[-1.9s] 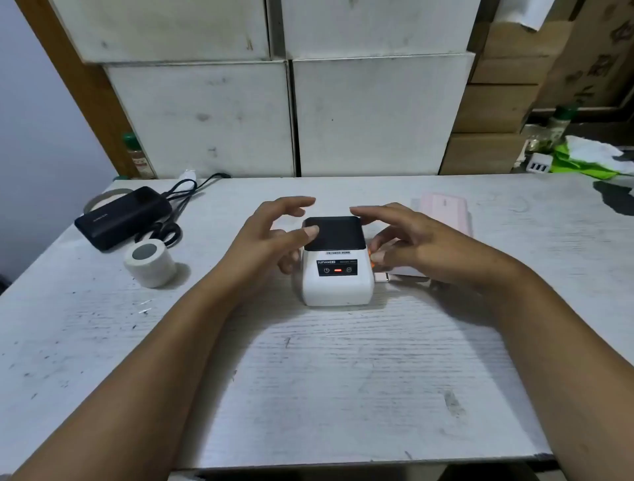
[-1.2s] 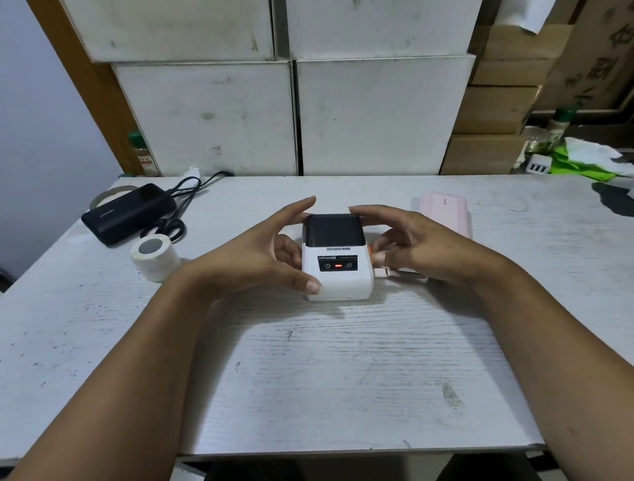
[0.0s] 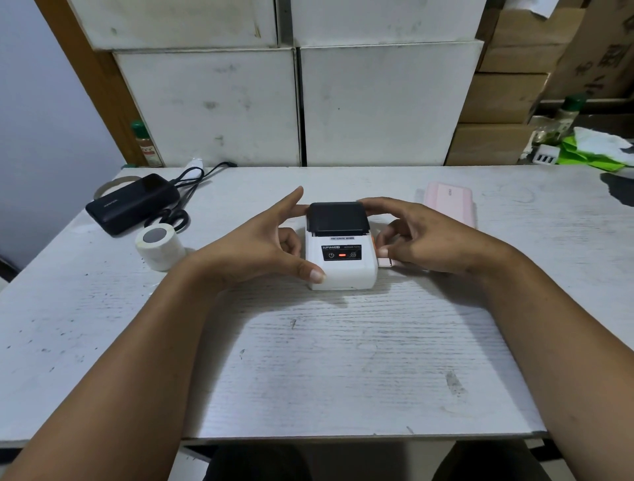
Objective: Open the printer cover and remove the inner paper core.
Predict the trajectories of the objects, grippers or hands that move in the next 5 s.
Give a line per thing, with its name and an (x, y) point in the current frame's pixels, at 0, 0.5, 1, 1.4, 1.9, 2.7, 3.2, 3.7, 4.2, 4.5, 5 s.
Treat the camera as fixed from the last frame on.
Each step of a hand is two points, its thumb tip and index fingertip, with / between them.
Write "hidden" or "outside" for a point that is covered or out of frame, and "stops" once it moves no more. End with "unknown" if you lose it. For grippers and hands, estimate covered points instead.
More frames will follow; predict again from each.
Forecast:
black printer cover: (338, 218) (337, 218) (340, 200) (336, 186) stops
small white paper core: hidden hidden hidden (336, 229) (336, 229) (342, 223) (342, 230) (345, 217) (331, 206) (313, 195) (238, 223)
left hand: (321, 285)/(305, 190) (313, 231)/(315, 201) (307, 185)/(318, 203) (310, 191)/(316, 200) (312, 190)/(314, 209) (334, 219)/(336, 221) (326, 230)/(335, 232) (342, 218)/(334, 221) (321, 212)/(325, 206) (306, 207)/(319, 197) (243, 227)/(229, 221)
right hand: (388, 251)/(357, 208) (370, 226)/(357, 195) (371, 182)/(353, 202) (365, 158)/(351, 195) (365, 154)/(346, 201) (358, 223)/(341, 188) (361, 223)/(341, 190) (360, 223)/(344, 190) (350, 226)/(343, 188) (344, 209)/(370, 162) (250, 202)/(251, 173)

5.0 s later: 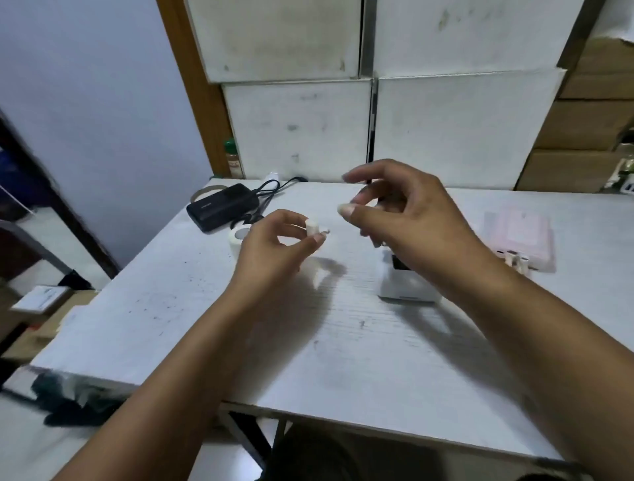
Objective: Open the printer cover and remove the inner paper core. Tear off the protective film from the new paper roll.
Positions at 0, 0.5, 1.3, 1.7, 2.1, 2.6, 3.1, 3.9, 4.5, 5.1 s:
small white paper core: (313, 229) hidden hidden (298, 246) stops
white label paper roll: (240, 241) (240, 241) (248, 240) (266, 228) (332, 193) (415, 172) (414, 187) (428, 179) (420, 185) (410, 197)
left hand: (319, 232)/(306, 227) (287, 254)/(294, 247) (261, 251)/(248, 230) (276, 231)/(267, 215) (351, 203)/(335, 180) (418, 188)/(409, 142) (415, 206)/(409, 172) (408, 195)/(409, 163) (402, 184)/(408, 180) (387, 174)/(390, 173)
right hand: (338, 207)/(339, 183) (291, 239)/(283, 220) (297, 239)/(281, 226) (286, 213)/(286, 207) (342, 172)/(336, 164) (432, 176)/(428, 175) (432, 191)/(421, 197) (442, 196)/(425, 191) (432, 198)/(420, 195) (426, 206)/(416, 205)

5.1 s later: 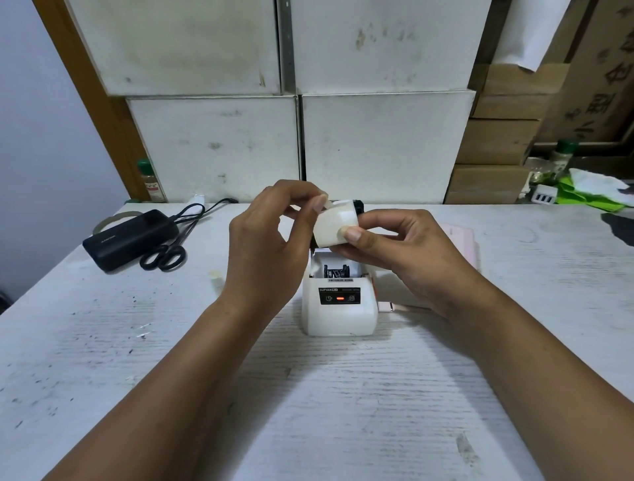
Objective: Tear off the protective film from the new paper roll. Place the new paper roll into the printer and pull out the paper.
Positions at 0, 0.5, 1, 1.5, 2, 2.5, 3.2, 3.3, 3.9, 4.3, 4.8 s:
white label paper roll: (335, 223) (340, 213) (339, 214) (336, 223) (339, 218) (330, 225) (324, 243) (324, 242) (340, 256) (342, 262) (342, 262)
left hand: (307, 199)/(310, 199) (339, 221)/(323, 186) (322, 201)/(327, 221) (329, 239)/(324, 219) (331, 239)/(326, 208) (319, 240)/(317, 215) (312, 255)/(319, 227) (313, 254)/(319, 227) (331, 266)/(335, 240) (332, 264)/(334, 255) (333, 260)/(333, 255)
right hand: (352, 232)/(343, 230) (357, 227)/(341, 226) (354, 233)/(341, 222) (350, 243)/(341, 232) (352, 244)/(346, 229) (358, 243)/(370, 234) (349, 265)/(369, 244) (353, 264)/(372, 243) (359, 268)/(370, 245) stops

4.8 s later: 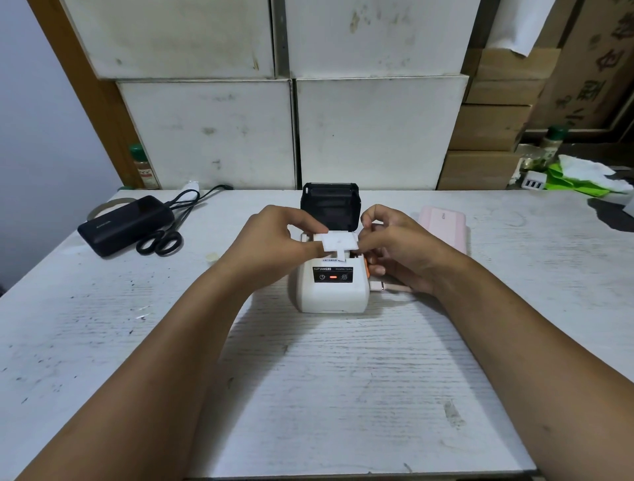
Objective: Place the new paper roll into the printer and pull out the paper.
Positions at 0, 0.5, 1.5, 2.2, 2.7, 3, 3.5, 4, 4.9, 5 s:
left hand: (329, 243)/(328, 238) (320, 235)/(329, 232) (318, 217)/(323, 221) (319, 218)/(323, 221) (325, 294)/(335, 283) (310, 309)/(330, 302) (315, 319)/(331, 308) (300, 220)/(308, 221) (293, 219)/(303, 214) (280, 211)/(288, 205)
right hand: (357, 253)/(365, 228) (361, 254)/(366, 228) (336, 239)/(361, 225) (371, 222)/(378, 212) (330, 226)/(346, 216) (327, 231)/(345, 214) (327, 227)/(341, 215) (327, 222)/(344, 229) (333, 218)/(343, 231) (342, 203)/(351, 228)

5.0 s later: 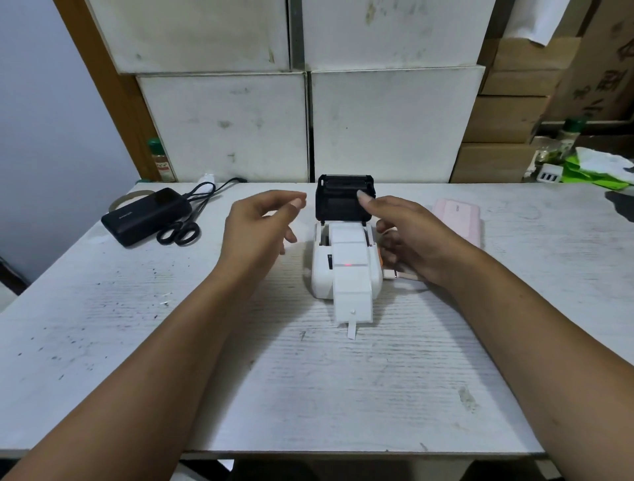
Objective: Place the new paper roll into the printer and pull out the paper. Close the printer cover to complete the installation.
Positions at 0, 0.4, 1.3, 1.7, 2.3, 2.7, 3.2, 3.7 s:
black printer cover: (345, 197) (346, 201) (346, 200) (344, 201) (346, 230) stops
white label paper roll: (348, 236) (348, 236) (345, 237) (345, 237) (349, 256) stops
left hand: (296, 202)/(304, 197) (308, 200)/(319, 197) (334, 222)/(349, 220) (326, 230)/(343, 225) (314, 207)/(324, 215) (325, 221)/(323, 208) (325, 224)/(323, 208) (320, 223)/(325, 206)
right hand: (358, 194)/(366, 219) (379, 176)/(366, 203) (369, 230)/(353, 212) (372, 185)/(355, 205) (359, 216)/(360, 214) (357, 226)/(358, 216) (357, 229)/(354, 217) (373, 264)/(350, 206)

